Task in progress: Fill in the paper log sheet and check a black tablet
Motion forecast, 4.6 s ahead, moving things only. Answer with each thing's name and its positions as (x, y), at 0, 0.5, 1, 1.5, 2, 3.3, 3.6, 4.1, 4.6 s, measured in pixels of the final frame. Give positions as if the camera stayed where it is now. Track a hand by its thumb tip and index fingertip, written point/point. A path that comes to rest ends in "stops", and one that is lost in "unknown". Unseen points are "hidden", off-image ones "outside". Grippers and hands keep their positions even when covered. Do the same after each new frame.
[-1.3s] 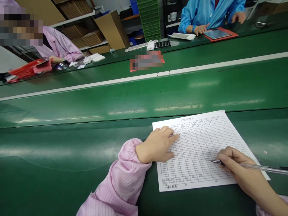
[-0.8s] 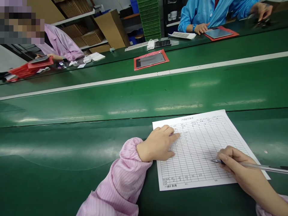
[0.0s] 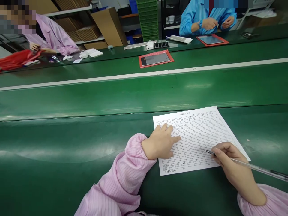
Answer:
clear ballpoint pen: (248, 165) (238, 173) (237, 176) (236, 178) (236, 178) (244, 147) stops
left hand: (173, 154)/(180, 138) (172, 153)/(180, 139) (171, 152)/(180, 140) (172, 152)/(180, 140) (172, 152)/(180, 140) (178, 143)/(182, 129) stops
right hand: (211, 147)/(215, 153) (201, 159)/(206, 166) (196, 158)/(205, 172) (194, 159)/(203, 172) (195, 157)/(205, 172) (213, 138)/(223, 149) stops

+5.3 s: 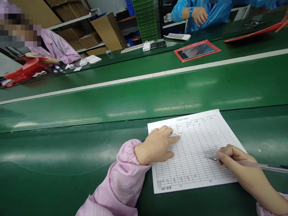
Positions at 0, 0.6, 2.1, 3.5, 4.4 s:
left hand: (173, 153)/(179, 138) (179, 158)/(180, 136) (176, 159)/(180, 138) stops

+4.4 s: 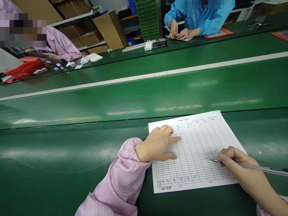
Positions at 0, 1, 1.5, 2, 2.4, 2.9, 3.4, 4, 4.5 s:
clear ballpoint pen: (252, 167) (253, 167) (252, 167) (254, 167) (254, 167) (259, 210) outside outside outside
left hand: (177, 159)/(180, 140) (177, 161)/(182, 142) (177, 160)/(182, 142) (176, 161)/(183, 144) (176, 160)/(184, 146) (178, 165)/(182, 146) (177, 163)/(182, 148) stops
right hand: (216, 153)/(227, 165) (218, 154)/(227, 166) (216, 153)/(227, 166) (218, 154)/(228, 167) (216, 153)/(227, 165) (204, 175)/(216, 192) (202, 176)/(211, 195) stops

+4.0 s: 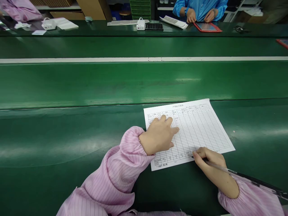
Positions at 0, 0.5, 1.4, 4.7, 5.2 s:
left hand: (173, 143)/(176, 131) (173, 144)/(176, 131) (162, 166)/(161, 141) unknown

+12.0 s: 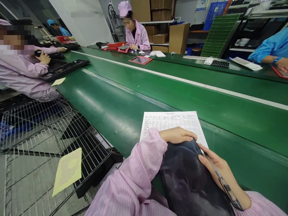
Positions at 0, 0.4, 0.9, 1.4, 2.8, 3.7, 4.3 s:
clear ballpoint pen: (221, 179) (221, 178) (221, 178) (221, 178) (237, 172) outside (243, 163)
black tablet: (192, 179) (192, 179) (192, 179) (191, 178) (198, 170) (237, 159) hidden
left hand: (191, 139)/(198, 141) (191, 140)/(198, 141) (191, 140)/(198, 141) (191, 140)/(198, 141) (176, 117)/(180, 113) (176, 161)/(174, 141) unknown
right hand: (197, 155)/(193, 144) (197, 154)/(194, 145) (197, 155)/(193, 147) (197, 154)/(193, 147) (208, 146)/(205, 138) (278, 164)/(267, 156) (228, 138)/(223, 136)

